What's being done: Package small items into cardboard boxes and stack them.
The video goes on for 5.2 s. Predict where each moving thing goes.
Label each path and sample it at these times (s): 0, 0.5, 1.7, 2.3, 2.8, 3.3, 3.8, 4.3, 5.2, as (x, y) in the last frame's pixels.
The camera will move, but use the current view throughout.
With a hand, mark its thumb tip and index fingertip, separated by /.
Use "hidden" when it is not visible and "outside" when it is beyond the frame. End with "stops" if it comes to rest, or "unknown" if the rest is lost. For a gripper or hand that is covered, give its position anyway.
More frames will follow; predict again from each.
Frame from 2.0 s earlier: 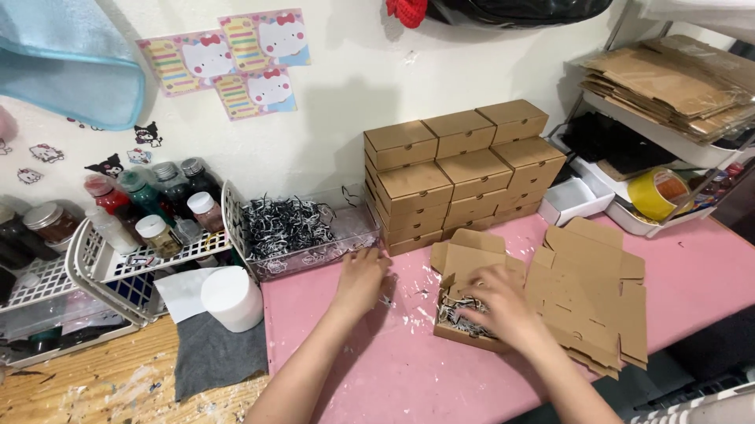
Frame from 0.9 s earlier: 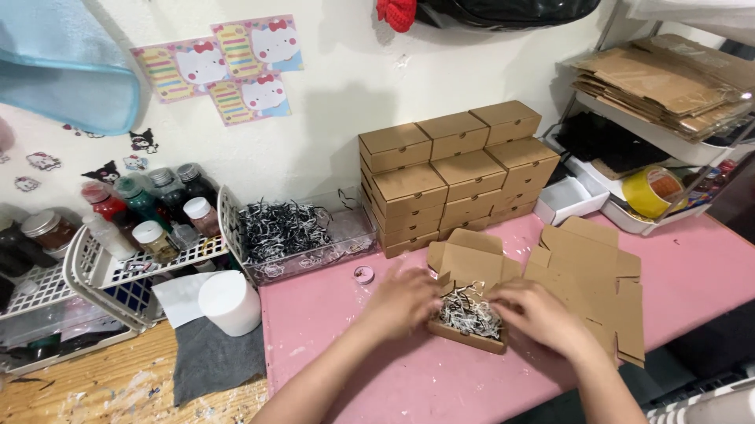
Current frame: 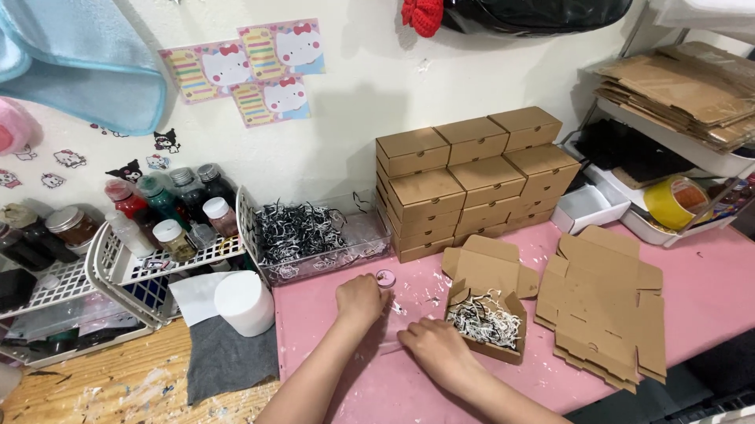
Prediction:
clear plastic bag: (389, 327) (417, 300) (421, 310) (420, 316) (422, 313) (427, 321) (428, 335) (386, 311) (428, 309)
small pink round item: (385, 278) (385, 278) (385, 278) (385, 278) (385, 278) (385, 278) (385, 278) (403, 275) (438, 271)
left hand: (392, 291)/(370, 289) (411, 276)/(415, 275) (421, 292)/(421, 291) (423, 291)/(425, 291) (423, 292)/(424, 291) (434, 311)/(432, 295) (423, 314)/(419, 307) (383, 260)/(379, 271) (420, 304)/(425, 293)
right hand: (416, 347)/(410, 339) (426, 312)/(426, 283) (441, 302)/(442, 286) (444, 301)/(448, 285) (443, 304)/(444, 295) (436, 318)/(435, 313) (432, 322)/(440, 317) (407, 298)/(409, 271) (446, 284)/(438, 255)

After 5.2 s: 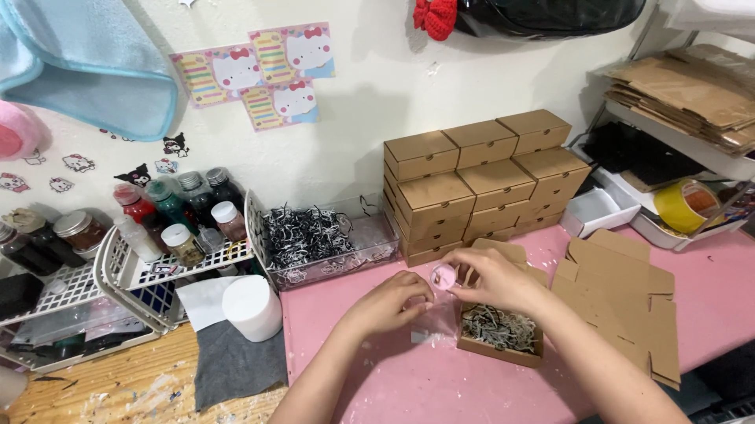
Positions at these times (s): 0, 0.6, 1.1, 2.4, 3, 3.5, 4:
cardboard mailer box: (501, 330) (501, 330) (501, 330) (502, 322) (501, 329) (504, 330) (468, 306)
clear plastic bag: (433, 316) (457, 338) (503, 292) (503, 323) (500, 332) (501, 334) (465, 310)
small pink round item: (444, 277) (456, 336) (504, 304) (507, 329) (505, 336) (511, 338) (475, 311)
bunch of shredded paper: (499, 329) (499, 329) (499, 329) (499, 329) (499, 329) (498, 331) (462, 309)
left hand: (425, 311)/(429, 299) (460, 322)/(461, 315) (496, 276)/(493, 273) (472, 327)/(475, 286) (478, 318)/(462, 280) (480, 374)/(460, 287) (462, 350)/(444, 280)
right hand: (451, 290)/(443, 261) (483, 319)/(465, 297) (519, 321)/(515, 304) (525, 321)/(532, 295) (537, 320)/(532, 309) (549, 316)/(544, 309) (499, 284)/(492, 277)

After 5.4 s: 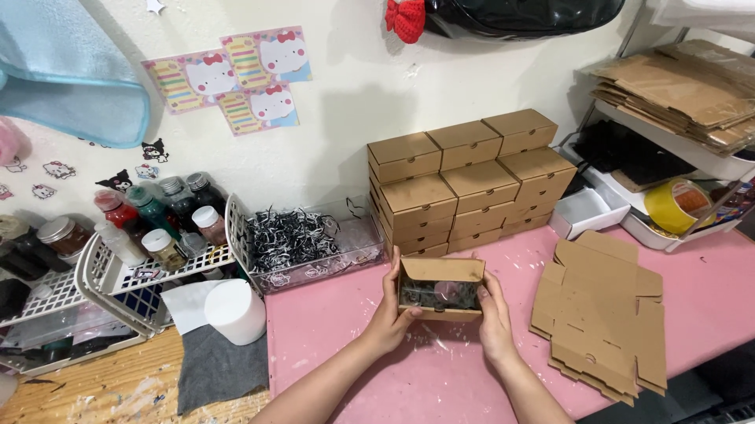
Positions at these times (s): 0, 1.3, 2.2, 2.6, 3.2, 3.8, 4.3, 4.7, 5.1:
cardboard mailer box: (440, 290) (436, 281) (434, 281) (441, 279) (463, 318) (440, 317) (439, 316) (445, 295) (441, 292)
left hand: (420, 310)/(395, 257) (402, 309)/(392, 252) (414, 290)/(390, 256) (424, 295)/(399, 258) (438, 364)/(430, 277) (426, 367)/(412, 264) (428, 363)/(415, 265) (430, 323)/(423, 274) (390, 283)/(408, 268)
right hand: (484, 288)/(474, 269) (469, 293)/(471, 266) (469, 292)/(468, 275) (476, 286)/(478, 263) (478, 289)/(477, 273) (452, 385)/(475, 268) (451, 374)/(472, 272) (456, 337)/(487, 266) (458, 303)/(465, 268)

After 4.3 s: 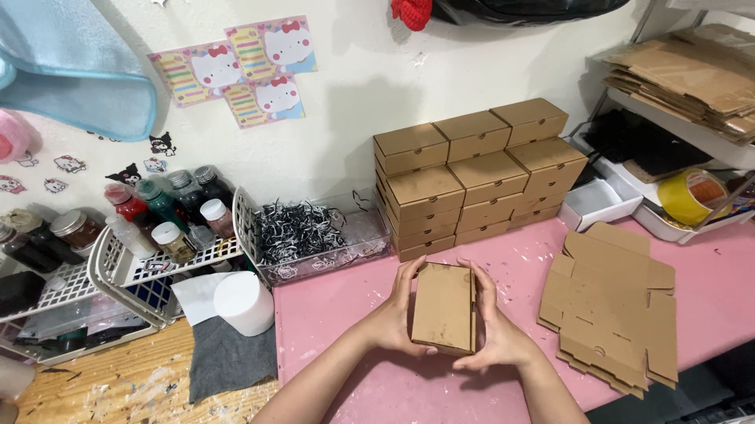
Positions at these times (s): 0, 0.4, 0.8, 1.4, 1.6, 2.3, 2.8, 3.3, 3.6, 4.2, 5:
cardboard mailer box: (444, 309) (449, 286) (445, 284) (440, 283) (439, 282) (448, 280) (448, 279) (457, 280) (460, 281) (461, 281) (426, 268)
pile of flat cardboard box blanks: (610, 304) (610, 304) (610, 304) (610, 304) (610, 304) (610, 304) (610, 304) (610, 304) (620, 308) (654, 322) (661, 309)
left hand: (432, 355)/(419, 258) (434, 316)/(427, 267) (394, 275)/(413, 260) (401, 281)/(402, 256) (403, 278)/(393, 250) (436, 292)/(407, 250) (446, 313)/(413, 258) (446, 318)/(424, 265) (448, 316)/(435, 272) (447, 317)/(433, 271) (418, 297)/(393, 267)
right hand: (455, 366)/(476, 264) (461, 329)/(492, 258) (462, 296)/(469, 260) (485, 286)/(474, 262) (473, 285)/(473, 258) (487, 274)/(486, 255) (480, 273)/(480, 266) (484, 277)/(488, 261) (500, 289)/(517, 265) (566, 293)/(582, 275) (440, 294)/(439, 264)

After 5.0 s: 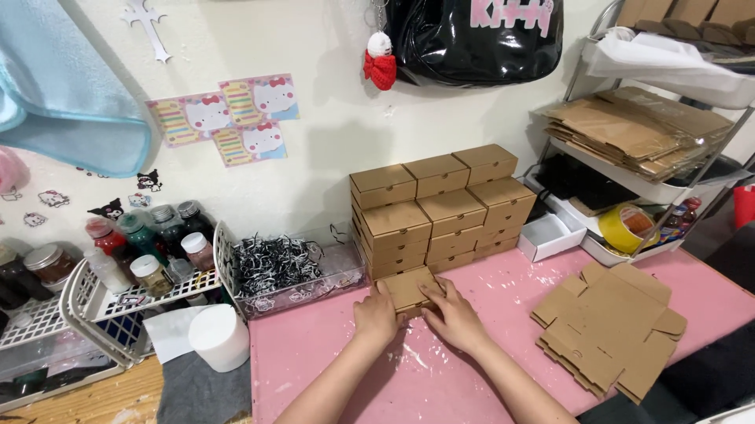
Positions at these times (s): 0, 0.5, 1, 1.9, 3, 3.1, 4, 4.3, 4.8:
cardboard mailer box: (409, 291) (410, 294) (413, 290) (426, 293) (411, 283) (412, 281) (450, 265) stops
closed cardboard box: (503, 196) (503, 196) (503, 196) (544, 211) (508, 245) stops
closed cardboard box: (507, 219) (507, 219) (507, 219) (507, 219) (510, 205) (509, 204) (522, 254) (478, 265) (476, 259)
left hand: (403, 318)/(379, 290) (399, 318)/(375, 287) (407, 316)/(376, 282) (446, 228)/(456, 206) (436, 324)/(437, 293) (438, 322)/(441, 293) (380, 260)/(330, 248) (385, 244)/(353, 224) (395, 241)/(363, 223)
right hand: (424, 313)/(422, 285) (462, 238)/(462, 253) (462, 209)/(451, 240) (509, 249)/(551, 219) (489, 233)/(519, 203) (488, 233)/(518, 203) (504, 287)/(552, 268) (458, 298)/(496, 266) (480, 219)/(499, 203)

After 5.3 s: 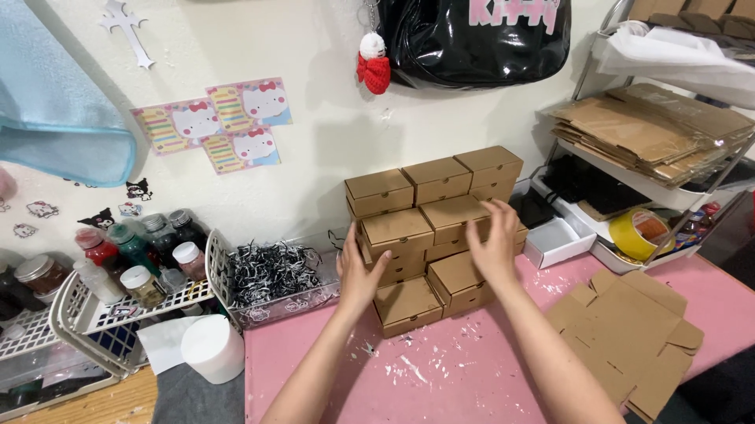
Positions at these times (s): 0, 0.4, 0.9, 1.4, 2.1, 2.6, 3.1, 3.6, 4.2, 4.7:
closed cardboard box: (517, 233) (517, 233) (504, 225) (516, 221) (398, 295) (410, 293) (392, 289) stops
closed cardboard box: (518, 247) (518, 247) (518, 247) (518, 247) (518, 247) (504, 240) (507, 238) (540, 224) (436, 266) (433, 263)
left hand: (387, 252)/(351, 224) (393, 257)/(367, 223) (393, 261)/(351, 237) (431, 299)/(427, 274) (399, 335)/(364, 287) (404, 322)/(362, 279) (463, 316)/(463, 286) (458, 308)/(456, 273) (400, 308)/(361, 284) (394, 304)/(357, 286)
right hand: (471, 220)/(487, 203) (453, 224)/(462, 209) (504, 237)/(531, 231) (525, 223)/(547, 216) (506, 264)/(505, 255) (507, 238)/(511, 247) (513, 239)/(516, 249) (540, 235)/(582, 239) (451, 279)/(490, 260) (460, 276)/(495, 258)

